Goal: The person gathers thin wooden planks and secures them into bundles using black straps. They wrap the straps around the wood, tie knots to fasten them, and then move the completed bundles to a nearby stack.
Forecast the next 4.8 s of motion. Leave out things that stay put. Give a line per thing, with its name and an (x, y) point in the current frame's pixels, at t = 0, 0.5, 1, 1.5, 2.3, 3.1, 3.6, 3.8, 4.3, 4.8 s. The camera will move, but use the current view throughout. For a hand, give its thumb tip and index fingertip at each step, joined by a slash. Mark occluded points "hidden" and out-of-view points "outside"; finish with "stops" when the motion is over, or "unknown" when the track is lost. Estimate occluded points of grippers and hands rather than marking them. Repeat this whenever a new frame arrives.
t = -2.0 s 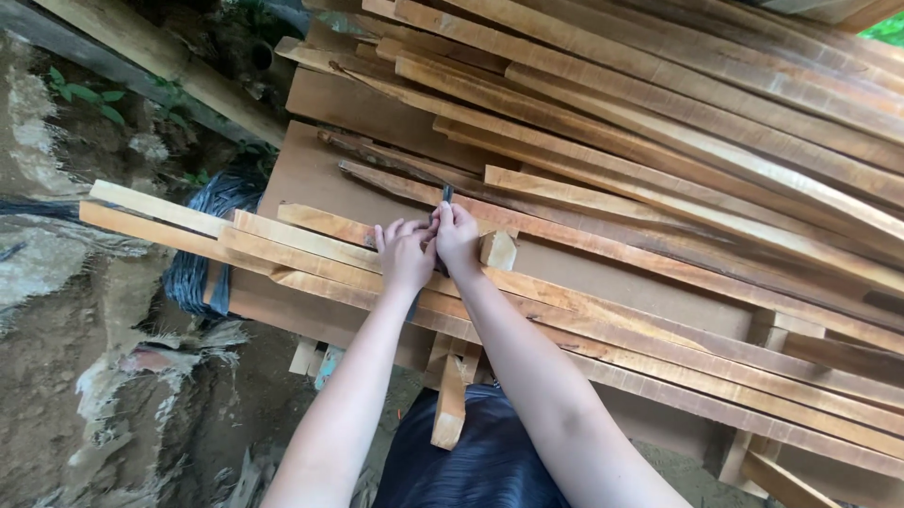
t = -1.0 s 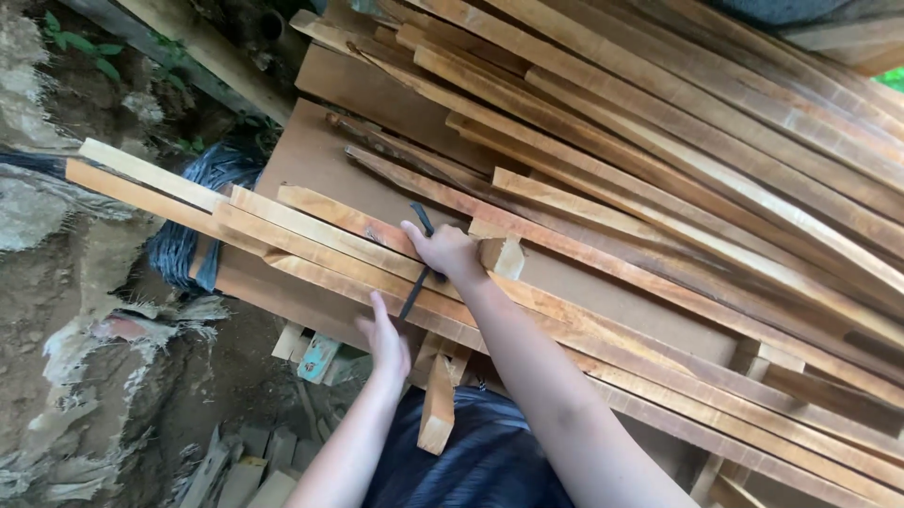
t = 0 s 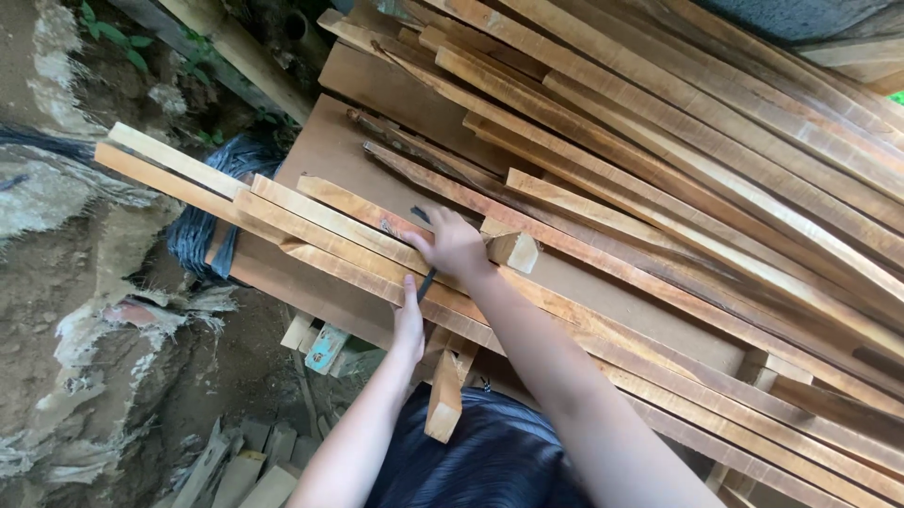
black strap: hidden hidden hidden hidden hidden hidden (259, 245) (265, 247) (300, 250) (269, 266)
bundle of thin wooden planks: (511, 322) (526, 329) (522, 342) (524, 328) (516, 320) stops
left hand: (412, 269)/(410, 294) (469, 349)/(443, 283) (455, 350)/(449, 283) (435, 339)/(433, 295) (417, 350)/(427, 321) (209, 258)/(212, 252) (232, 260)/(230, 259) (234, 262)/(230, 261) (236, 270)/(233, 259) (244, 272)/(231, 255)
right hand: (405, 238)/(423, 217) (488, 376)/(523, 311) (495, 374)/(526, 312) (500, 380)/(529, 327) (514, 352)/(538, 327) (242, 255)/(263, 247) (253, 244)/(268, 246) (260, 247)/(275, 247) (298, 261)/(295, 263) (273, 285)/(277, 279)

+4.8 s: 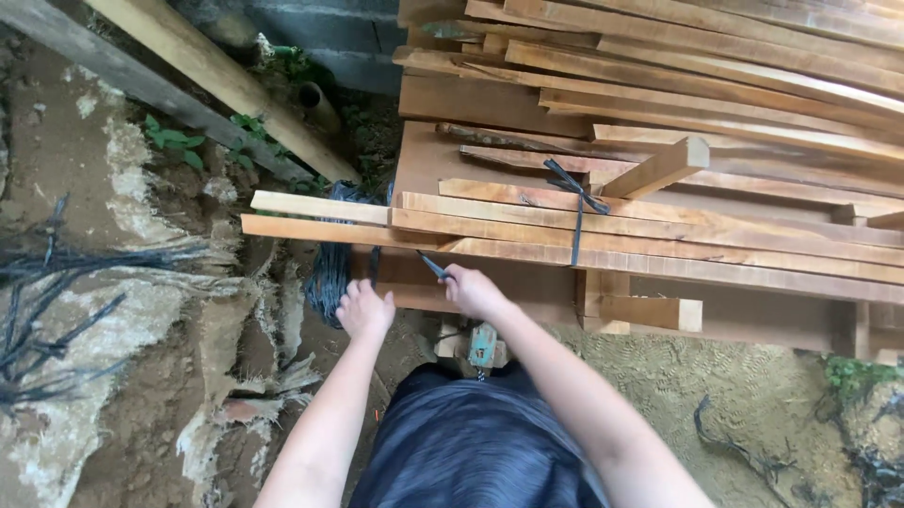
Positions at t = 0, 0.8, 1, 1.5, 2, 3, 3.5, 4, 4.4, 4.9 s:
black strap: (436, 268) (743, 239) (738, 259) (753, 250) (860, 266) (870, 276) (862, 291) (889, 279) (887, 274) (900, 276)
bundle of thin wooden planks: (661, 244) (661, 244) (661, 244) (668, 249) (687, 259) (714, 263) (697, 273) (712, 267) (707, 259) (699, 257)
left hand: (390, 297)/(372, 286) (625, 265)/(609, 228) (623, 278)/(604, 231) (651, 248)/(606, 225) (814, 246)/(775, 223) (854, 235)/(782, 246) (815, 256)/(746, 253) (816, 254)/(767, 242) (795, 295)/(810, 229) (783, 296)/(812, 237)
right hand: (449, 282)/(444, 280) (753, 264)/(751, 243) (759, 283)/(764, 252) (771, 275)/(759, 256) (836, 278)/(794, 302) (848, 269)/(798, 293) (834, 274)/(788, 302) (863, 260)/(814, 292) (864, 255)/(806, 286) (870, 258)/(807, 289)

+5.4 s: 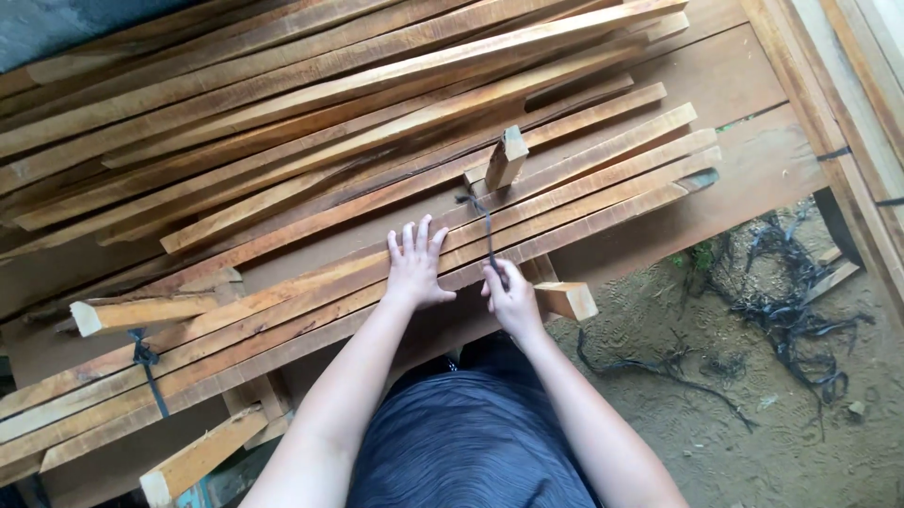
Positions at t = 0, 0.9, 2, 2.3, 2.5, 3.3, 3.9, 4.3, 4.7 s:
black strap: (492, 254) (510, 345) (474, 300) (466, 229) (456, 221) (422, 193) (445, 227) (428, 204) (430, 207)
left hand: (449, 298)/(441, 232) (455, 299)/(446, 232) (460, 291)/(438, 230) (415, 232)/(402, 245) (423, 216)/(409, 238) (427, 185)/(433, 200) (422, 198)/(422, 211) (414, 190)/(422, 205) (421, 190)/(429, 198)
right hand: (485, 272)/(482, 271) (527, 375)/(525, 371) (471, 313)/(477, 311) (460, 318)/(466, 321) (459, 317)/(465, 320) (462, 309)/(471, 318) (445, 213)/(434, 207) (422, 209)/(421, 217) (421, 211)/(416, 210)

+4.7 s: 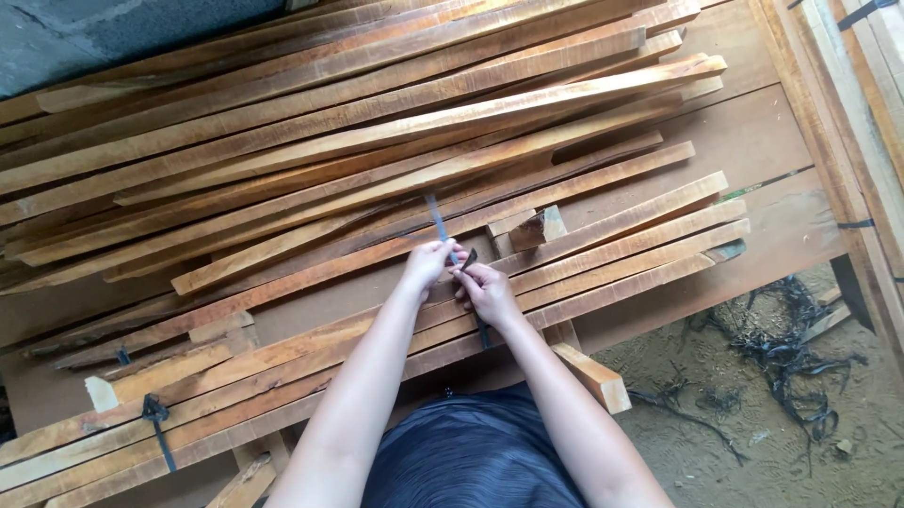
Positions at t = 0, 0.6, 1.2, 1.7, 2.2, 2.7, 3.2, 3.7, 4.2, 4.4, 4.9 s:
black strap: (463, 265) (467, 274) (463, 269) (457, 274) (452, 262) (452, 267) (454, 279) (455, 280) (459, 279) (455, 275) (449, 278)
left hand: (453, 243)/(460, 251) (460, 261)/(462, 264) (458, 265)/(459, 266) (458, 255)/(457, 268) (446, 251)/(452, 259) (443, 247)/(455, 254) (436, 245)/(447, 252) (459, 270)/(458, 274) (464, 269)/(464, 278) (462, 259)/(464, 271) (449, 249)/(457, 261)
right hand: (457, 273)/(451, 271) (472, 260)/(464, 266) (470, 278)/(463, 272) (460, 291)/(453, 288) (451, 266)/(452, 265) (451, 264)/(447, 276) (454, 300)/(457, 310) (451, 296)/(457, 300) (460, 308)/(454, 291) (458, 303)/(449, 289) (458, 291)/(455, 297)

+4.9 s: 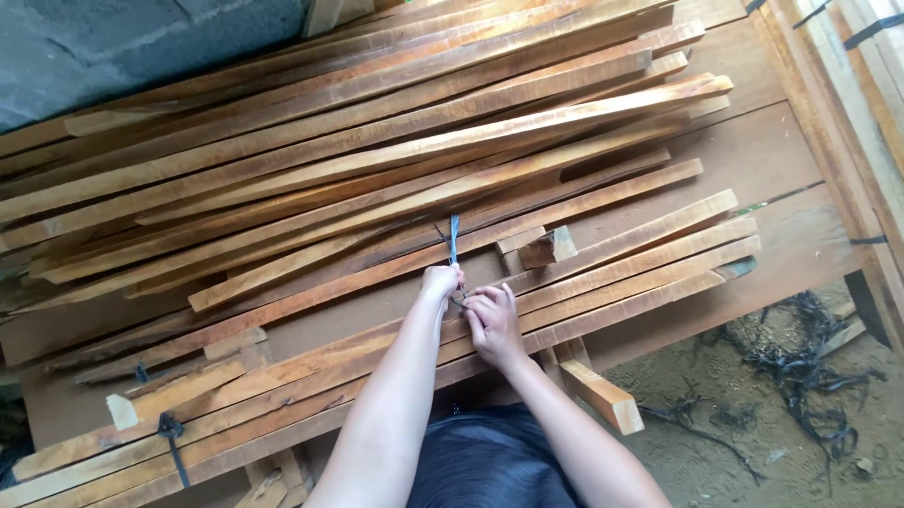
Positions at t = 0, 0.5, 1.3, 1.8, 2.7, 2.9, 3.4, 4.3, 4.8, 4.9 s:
black strap: (458, 294) (463, 293) (462, 285) (459, 292) (458, 277) (454, 270) (459, 275) (471, 282) (465, 286) (464, 286)
left hand: (457, 264)/(466, 276) (471, 268)/(471, 282) (463, 261)/(468, 279) (456, 260)/(464, 276) (449, 254)/(454, 262) (452, 263)/(452, 278) (457, 279)/(464, 265) (467, 288)/(465, 283) stops
right hand: (466, 307)/(463, 313) (468, 308)/(466, 312) (468, 301)/(473, 302) (464, 306)/(465, 312) (471, 281)/(467, 276) (458, 282)/(462, 284) (462, 285)/(458, 285) (468, 295)/(459, 283) stops

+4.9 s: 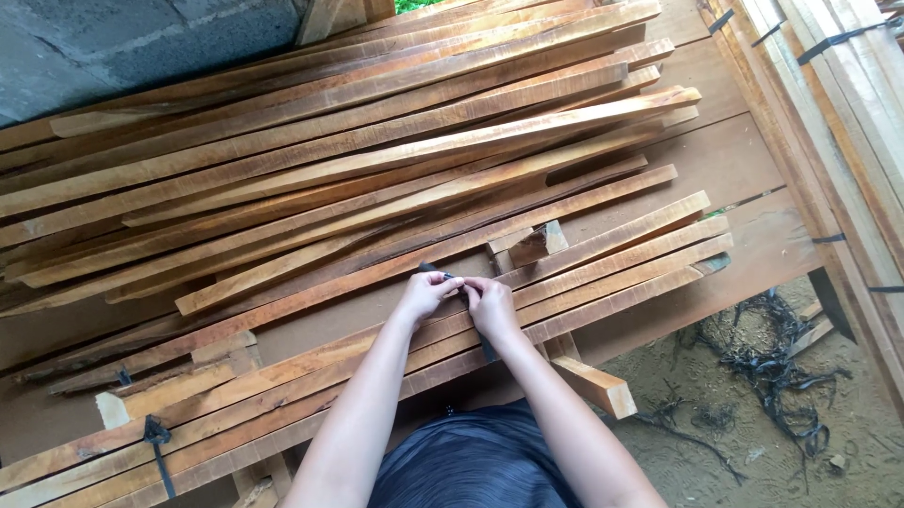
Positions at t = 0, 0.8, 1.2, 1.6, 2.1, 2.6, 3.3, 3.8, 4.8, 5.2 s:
right hand: (469, 290)/(462, 286) (454, 303)/(464, 305) (469, 295)/(473, 294) (463, 303)/(471, 313) (463, 320)/(474, 332) (444, 313)/(472, 319) (455, 308)/(468, 313) (473, 310)/(466, 302) (450, 311)/(476, 313) (464, 307)/(467, 310)

